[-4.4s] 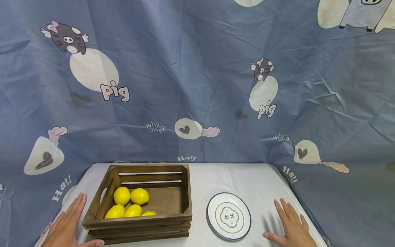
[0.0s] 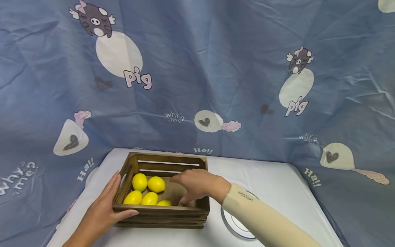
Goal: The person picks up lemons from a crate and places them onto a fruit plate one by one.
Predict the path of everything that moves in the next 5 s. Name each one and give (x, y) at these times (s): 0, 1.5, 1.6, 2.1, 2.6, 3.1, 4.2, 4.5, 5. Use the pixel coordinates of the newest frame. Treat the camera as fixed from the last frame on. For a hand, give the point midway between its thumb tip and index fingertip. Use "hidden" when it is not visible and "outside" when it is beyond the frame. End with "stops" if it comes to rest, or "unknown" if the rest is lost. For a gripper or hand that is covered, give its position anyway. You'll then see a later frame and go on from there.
right hand: (170, 192) (156, 202) (157, 203) (162, 205) (160, 205) (160, 205) (161, 202) (163, 202) (160, 202)

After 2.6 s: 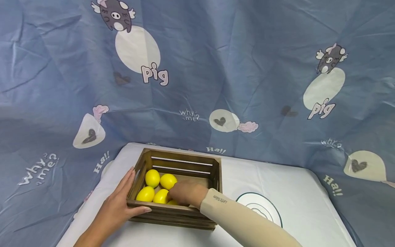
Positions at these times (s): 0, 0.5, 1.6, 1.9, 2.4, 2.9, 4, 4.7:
yellow lemon: (173, 203) (173, 203) (174, 202) (173, 201) (173, 199) (173, 195) (185, 194) (198, 201)
right hand: (172, 203) (172, 203) (173, 200) (176, 201) (172, 200) (170, 197) (178, 194) (191, 203)

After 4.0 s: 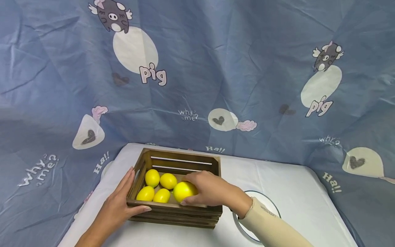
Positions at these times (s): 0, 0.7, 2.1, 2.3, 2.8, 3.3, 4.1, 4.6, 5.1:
yellow lemon: (185, 193) (198, 200) (246, 210) (254, 211) (265, 211) (266, 207) (263, 203) stops
right hand: (177, 193) (190, 202) (235, 210) (244, 210) (256, 208) (258, 204) stops

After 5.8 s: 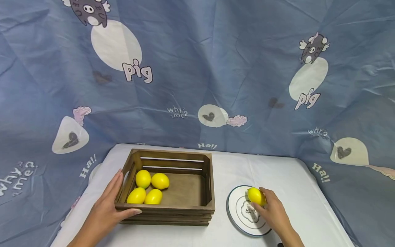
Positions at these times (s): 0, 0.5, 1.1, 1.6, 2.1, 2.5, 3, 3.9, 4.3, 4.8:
right hand: (251, 196) (252, 193) (244, 188) (231, 182) (218, 180) (205, 181) (192, 180) (170, 180) (161, 181) (153, 191)

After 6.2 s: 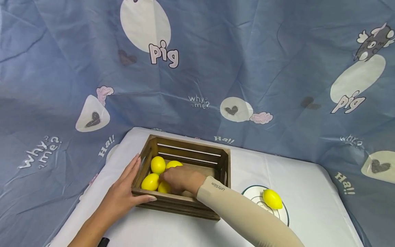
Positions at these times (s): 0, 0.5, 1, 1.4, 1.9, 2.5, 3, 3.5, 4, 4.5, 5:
yellow lemon: (164, 187) (164, 187) (164, 187) (166, 189) (164, 188) (162, 187) (162, 186) (164, 185) (166, 185) (172, 185) (177, 185)

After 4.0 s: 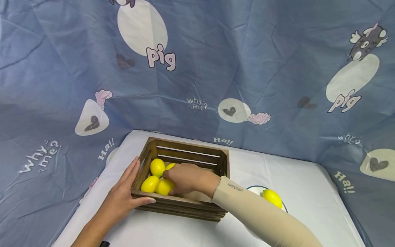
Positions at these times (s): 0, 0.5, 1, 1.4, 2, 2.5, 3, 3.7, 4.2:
yellow lemon: (165, 187) (171, 187) (175, 186) (179, 186) (184, 187) (189, 188) (197, 189) (212, 192) (238, 191)
right hand: (163, 188) (167, 188) (169, 186) (174, 185) (179, 186) (184, 188) (192, 189) (206, 193) (232, 192)

